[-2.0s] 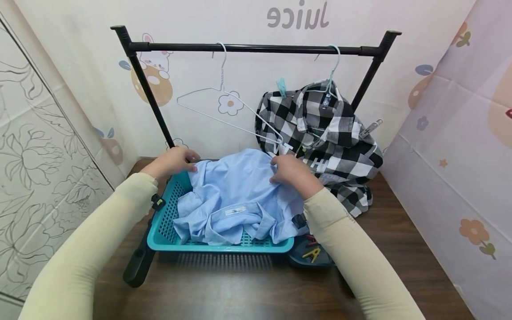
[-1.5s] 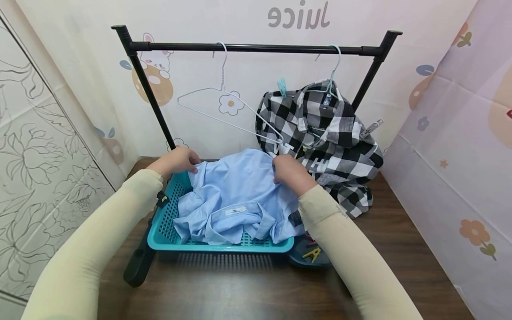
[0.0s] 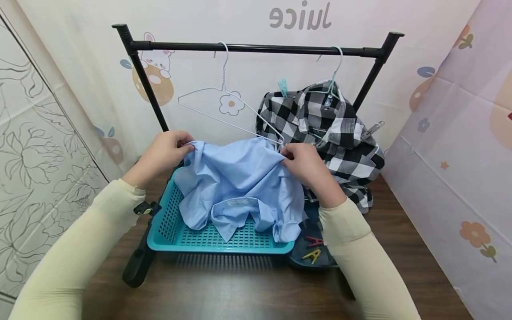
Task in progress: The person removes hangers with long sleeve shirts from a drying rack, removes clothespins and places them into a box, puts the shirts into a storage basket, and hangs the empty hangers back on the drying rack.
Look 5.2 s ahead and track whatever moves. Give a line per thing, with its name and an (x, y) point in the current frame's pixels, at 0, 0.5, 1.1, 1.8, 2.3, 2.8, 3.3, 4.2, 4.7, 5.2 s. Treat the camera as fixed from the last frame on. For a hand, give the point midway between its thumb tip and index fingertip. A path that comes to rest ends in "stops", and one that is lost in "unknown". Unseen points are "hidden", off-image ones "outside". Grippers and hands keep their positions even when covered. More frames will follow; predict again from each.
light blue shirt: (240, 184) (238, 190) (235, 201) (236, 193) (238, 201) (239, 198) stops
left hand: (201, 146) (219, 161) (232, 196) (237, 214) (238, 190) (233, 162) (241, 164) (233, 155) (231, 163) (229, 202)
right hand: (289, 158) (266, 170) (245, 197) (245, 212) (254, 191) (267, 168) (275, 168) (272, 162) (271, 179) (262, 214)

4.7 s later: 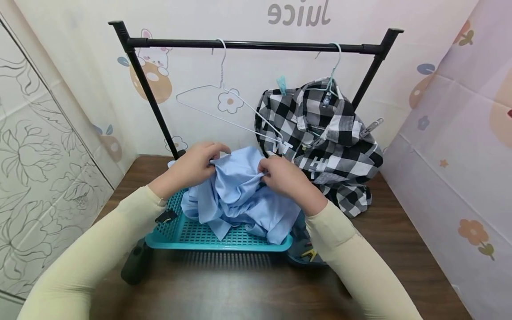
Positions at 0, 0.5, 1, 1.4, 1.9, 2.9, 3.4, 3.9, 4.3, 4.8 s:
light blue shirt: (238, 192) (235, 194) (233, 196) (231, 198) (229, 201) (232, 211) (233, 213) (231, 212) (230, 216) (230, 216)
left hand: (229, 161) (227, 200) (224, 211) (234, 169) (233, 168) (232, 207) unknown
right hand: (269, 177) (260, 212) (256, 213) (252, 176) (249, 176) (259, 209) (269, 210) (243, 197) (242, 210) (243, 211)

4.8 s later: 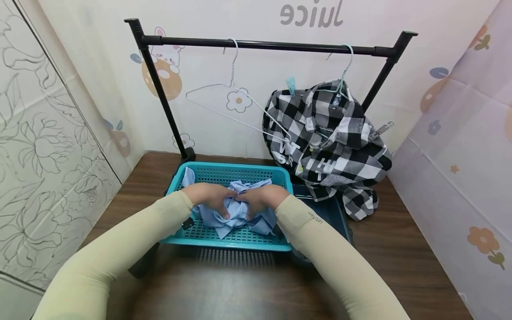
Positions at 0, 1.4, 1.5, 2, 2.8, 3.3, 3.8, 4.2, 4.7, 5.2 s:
light blue shirt: (235, 214) (236, 202) stops
left hand: (241, 207) (209, 132) (206, 130) (181, 114) (170, 101) (171, 100) (175, 104) (175, 104) (179, 108) (185, 102)
right hand: (248, 210) (296, 173) (301, 170) (325, 159) (354, 155) (388, 147) (394, 144) (390, 140) stops

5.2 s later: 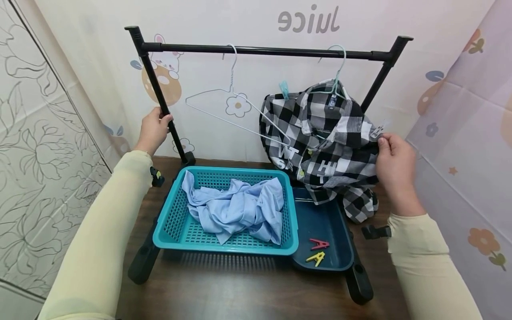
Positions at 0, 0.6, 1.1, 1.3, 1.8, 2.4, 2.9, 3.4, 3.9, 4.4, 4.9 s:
black and white plaid shirt: (327, 144) (326, 144) (324, 142) (323, 141) (323, 139) (318, 148) (316, 153) (313, 157) (302, 148) (295, 139) (287, 120)
teal wire hanger: (335, 84) (335, 85) (336, 83) (335, 84) (335, 87) (327, 103) (321, 117) (310, 124) (292, 115) (284, 100) (285, 71)
grey clothespin: (378, 131) (378, 130) (379, 130) (381, 129) (379, 131) (372, 145) (368, 155) (362, 159) (349, 148) (344, 134) (345, 114)
turquoise clothespin: (284, 90) (284, 90) (284, 88) (284, 87) (284, 86) (278, 101) (274, 114) (262, 125) (245, 122) (237, 109) (228, 81)
left hand: (176, 112) (175, 121) (176, 111) (175, 100) (180, 87) (180, 87) unknown
right hand: (391, 136) (390, 136) (389, 136) (390, 137) (390, 138) (384, 154) (380, 163) (374, 167) (363, 156) (357, 142) (355, 123)

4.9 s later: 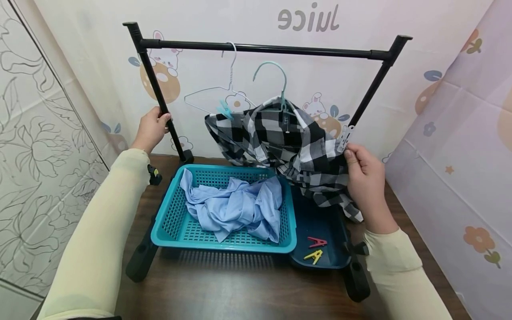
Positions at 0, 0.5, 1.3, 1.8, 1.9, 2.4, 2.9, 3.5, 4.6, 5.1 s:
black and white plaid shirt: (288, 148) (279, 133) (266, 162) (263, 171) (264, 171) (263, 174) (263, 177) (265, 180) (266, 181) (264, 177)
teal wire hanger: (283, 101) (284, 70) (275, 104) (268, 121) (268, 123) (265, 128) (262, 135) (262, 141) (265, 145) (258, 134)
grey clothespin: (344, 140) (349, 118) (329, 145) (323, 155) (324, 154) (323, 160) (322, 164) (324, 171) (332, 176) (341, 176)
turquoise clothespin: (226, 110) (207, 78) (206, 114) (205, 133) (205, 133) (201, 137) (196, 146) (195, 149) (198, 151) (194, 147)
left hand: (175, 112) (175, 112) (175, 113) (167, 117) (168, 116) (191, 139) (196, 156) (192, 159) (194, 160) (190, 157)
right hand: (354, 148) (354, 131) (337, 155) (332, 165) (332, 165) (331, 170) (331, 175) (330, 181) (342, 174) (354, 174)

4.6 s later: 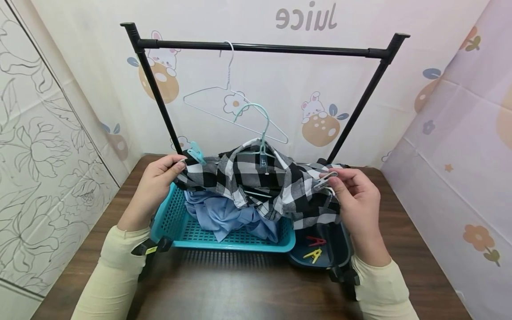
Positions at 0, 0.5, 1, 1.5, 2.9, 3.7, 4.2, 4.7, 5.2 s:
black and white plaid shirt: (263, 182) (262, 177) (261, 172) (262, 174) (263, 174) (275, 156) (282, 167) stops
teal wire hanger: (262, 146) (256, 135) (252, 129) (253, 128) (253, 128) (255, 128) (256, 130) stops
grey clothespin: (326, 179) (334, 180) (319, 205) (317, 233) (300, 259) (300, 259) hidden hidden hidden
turquoise clothespin: (196, 153) (192, 149) (190, 147) (189, 146) (190, 146) (190, 144) (186, 142) hidden hidden
right hand: (339, 174) (351, 174) (326, 204) (323, 234) (324, 242) (212, 185) (180, 138) (189, 148) (188, 145)

